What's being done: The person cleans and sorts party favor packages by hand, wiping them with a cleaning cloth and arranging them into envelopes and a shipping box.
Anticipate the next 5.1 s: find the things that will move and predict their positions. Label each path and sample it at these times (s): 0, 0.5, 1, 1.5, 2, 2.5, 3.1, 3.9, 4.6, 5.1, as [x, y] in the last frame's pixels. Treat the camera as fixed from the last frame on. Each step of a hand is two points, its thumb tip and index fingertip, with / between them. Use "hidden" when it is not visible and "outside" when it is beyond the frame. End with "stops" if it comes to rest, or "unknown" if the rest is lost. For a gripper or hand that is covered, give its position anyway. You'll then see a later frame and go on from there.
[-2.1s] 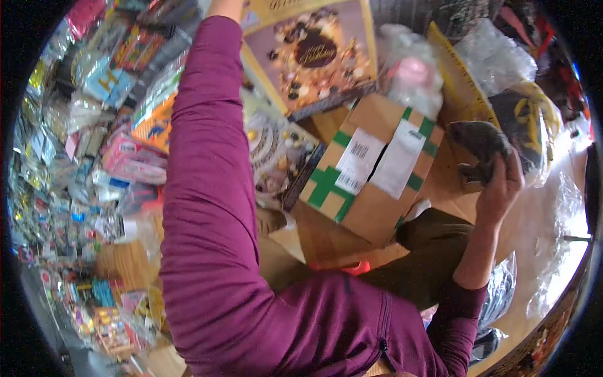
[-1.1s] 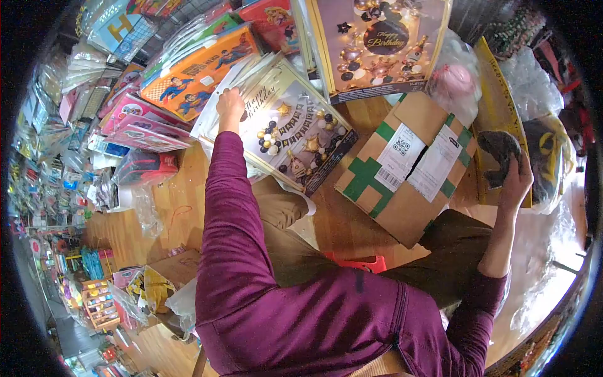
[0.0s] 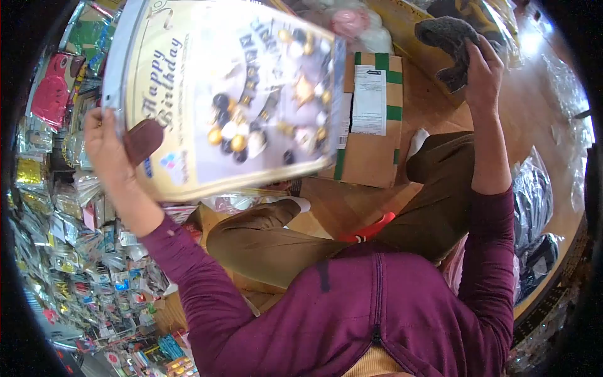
dark gray cleaning cloth: [452, 43] [427, 66] [320, 183] [304, 154] [327, 179] [317, 107] [320, 167] [316, 88] [322, 151] [378, 112]
birthday balloon package with black banner picture: [226, 94] [350, 116] [358, 113] [364, 111] [365, 115] [379, 113] [392, 118] [373, 129] [361, 131] [358, 132]
left hand: [111, 109]/[114, 112] [303, 158]/[305, 159] [337, 193]/[340, 189] [342, 191]/[349, 194] [346, 194]/[352, 198] [358, 193]/[364, 199] [361, 186]/[367, 191] [329, 169]/[333, 173] [304, 171]/[311, 171] [303, 173]/[308, 171]
right hand: [468, 39]/[462, 30] [445, 62]/[431, 55] [334, 196]/[323, 181] [313, 164]/[301, 149] [339, 189]/[324, 174] [322, 120]/[317, 105] [331, 178]/[316, 163] [323, 77]/[309, 76] [319, 174]/[317, 155] [365, 137]/[368, 116]

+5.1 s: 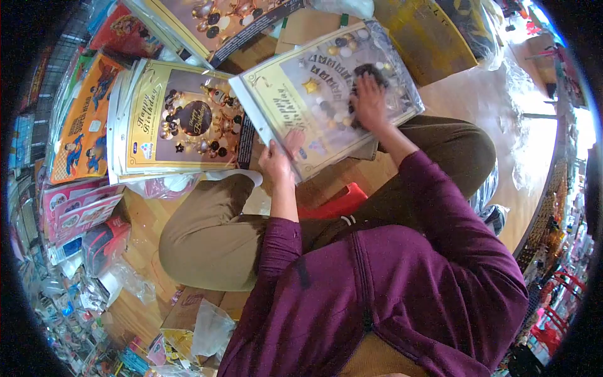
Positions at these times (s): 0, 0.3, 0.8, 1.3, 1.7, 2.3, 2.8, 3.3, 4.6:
dark gray cleaning cloth: [368, 79] [289, 125] [278, 114] [324, 42] [302, 73] [272, 61] [348, 42] [331, 42] [311, 95]
birthday balloon package with black banner picture: [328, 96] [323, 100] [322, 98] [319, 103] [319, 103] [320, 101] [316, 105] [308, 109] [314, 121]
left hand: [272, 140]/[277, 138] [261, 150]/[269, 147] [268, 145]/[266, 140] [267, 147]/[268, 145] [252, 130]/[253, 135] [251, 134]/[252, 136] [246, 138]/[248, 139] [236, 148]/[237, 146] [265, 86]/[260, 84]
right hand: [348, 103]/[355, 81] [299, 153]/[290, 131] [292, 137]/[279, 121] [328, 61]/[317, 47] [310, 76]/[297, 59] [284, 83]/[272, 68] [344, 63]/[342, 50] [335, 62]/[328, 49] [318, 117]/[307, 104]

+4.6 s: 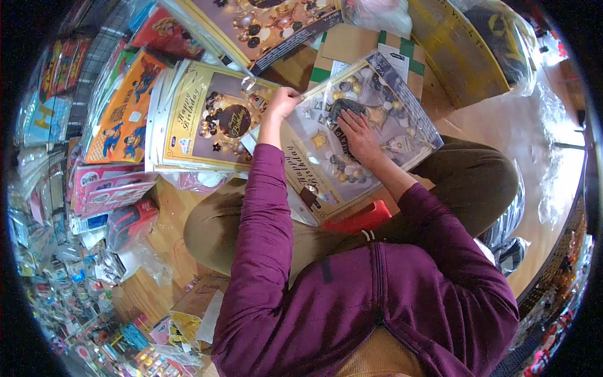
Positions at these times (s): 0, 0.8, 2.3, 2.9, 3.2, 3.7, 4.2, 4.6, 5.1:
dark gray cleaning cloth: [346, 111] [350, 109] [397, 98] [438, 115] [466, 123] [298, 150] [406, 106] [296, 129] [341, 89]
birthday balloon package with black banner picture: [347, 137] [359, 133] [349, 106] [371, 88] [363, 116] [352, 115] [344, 122] [348, 118] [346, 117]
left hand: [302, 98]/[298, 95] [306, 94]/[309, 93] [293, 57]/[296, 44] [333, 144]/[336, 138] [349, 186]/[347, 174] [292, 152]/[290, 150] stops
right hand: [351, 134]/[341, 120] [350, 134]/[344, 119] [398, 98]/[394, 86] [448, 106]/[445, 96] [472, 126]/[474, 118] [311, 167]/[299, 153] [399, 126]/[400, 109] [308, 148]/[295, 135] [345, 113]/[339, 96]

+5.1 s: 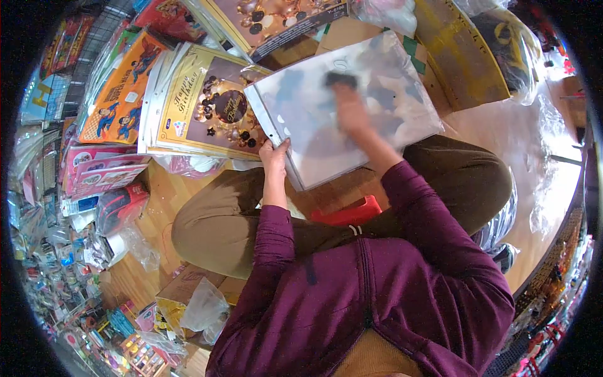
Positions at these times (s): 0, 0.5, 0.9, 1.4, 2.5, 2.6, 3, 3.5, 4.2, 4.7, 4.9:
dark gray cleaning cloth: [340, 81] [342, 61] [389, 30] [400, 55] [388, 63] [372, 53] [296, 112] [420, 96] [412, 95] [440, 113] [417, 103]
birthday balloon package with black banner picture: [343, 108] [342, 109] [342, 102] [346, 105] [341, 109] [342, 106] [343, 109] [348, 113] [352, 111] outside outside
left hand: [289, 140]/[285, 135] [277, 140]/[263, 135] [386, 118]/[386, 92] [399, 117]/[400, 96] [386, 158]/[389, 131] [387, 158]/[390, 131] [391, 156]/[391, 127] [260, 139]/[258, 112] [266, 117]/[282, 110] unknown
right hand: [342, 105]/[337, 88] [350, 69]/[340, 57] [393, 41]/[388, 28] [398, 73]/[398, 57] [378, 83]/[381, 65] [363, 75]/[365, 57] [312, 123]/[298, 111] [409, 116]/[412, 100] [417, 112]/[415, 97] [451, 114]/[453, 106] [433, 99]/[430, 94]

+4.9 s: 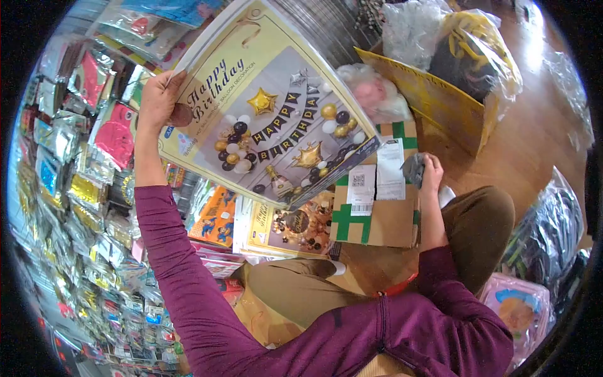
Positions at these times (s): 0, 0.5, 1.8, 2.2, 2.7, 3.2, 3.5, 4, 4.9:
dark gray cleaning cloth: [415, 169] [360, 195] [331, 203] [328, 205] [331, 206] [338, 226] [345, 224] [346, 215] [350, 209]
birthday balloon package with black banner picture: [269, 113] [247, 104] [255, 135] [259, 140] [258, 145] [245, 147] [239, 127] [278, 121] [286, 119]
left hand: [186, 72]/[189, 80] [159, 69]/[167, 79] [169, 76]/[168, 77] [169, 83]/[167, 87] [170, 89]/[171, 90] [174, 107]/[173, 109] [176, 104]/[175, 105] [219, 80]/[217, 79] [235, 76]/[233, 75]
right hand: [425, 157]/[422, 154] [366, 172]/[359, 167] [327, 181]/[323, 182] [328, 181]/[323, 182] [328, 182]/[323, 184] [327, 207]/[328, 211] [334, 202]/[335, 206] [341, 196]/[341, 201] [347, 190]/[346, 194]

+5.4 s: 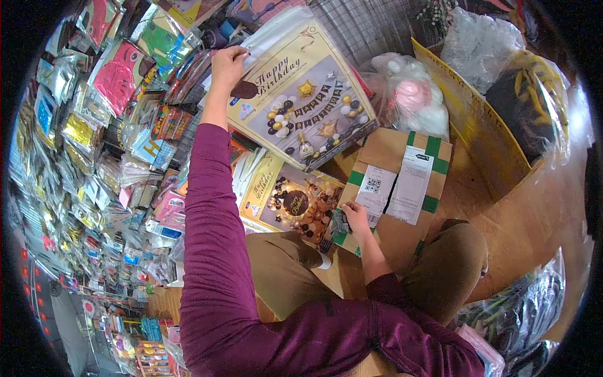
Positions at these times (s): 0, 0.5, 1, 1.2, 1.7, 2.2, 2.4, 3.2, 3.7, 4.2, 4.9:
dark gray cleaning cloth: [340, 223] [339, 222] [351, 222] [356, 224] [361, 233] [361, 229] [371, 224] [472, 240] [346, 236] [407, 198] [362, 199]
birthday balloon package with black banner picture: [301, 99] [305, 109] [304, 116] [304, 116] [304, 116] [304, 116] [304, 116] hidden hidden hidden hidden
birthday balloon package with round sign picture: [287, 201] [287, 201] [287, 201] [288, 202] [290, 203] [258, 209] [221, 224] [364, 183] [387, 196] [387, 202] [390, 202]
left hand: [246, 55]/[246, 51] [245, 51]/[243, 47] [240, 188]/[230, 183] [252, 204]/[238, 197] [246, 192]/[244, 189] [220, 196]/[215, 194] [187, 212]/[190, 205] [295, 214]/[299, 209] [345, 253]/[351, 256] [347, 253]/[354, 256] [345, 253]/[349, 259]
right hand: [343, 205]/[340, 207] [343, 206]/[342, 208] [356, 204]/[353, 205] [361, 208]/[358, 209] [365, 217]/[363, 220] [368, 211]/[364, 213] [380, 208]/[376, 208] [489, 244]/[485, 223] [344, 261]/[342, 245] [393, 219]/[396, 206] [361, 221]/[360, 208]

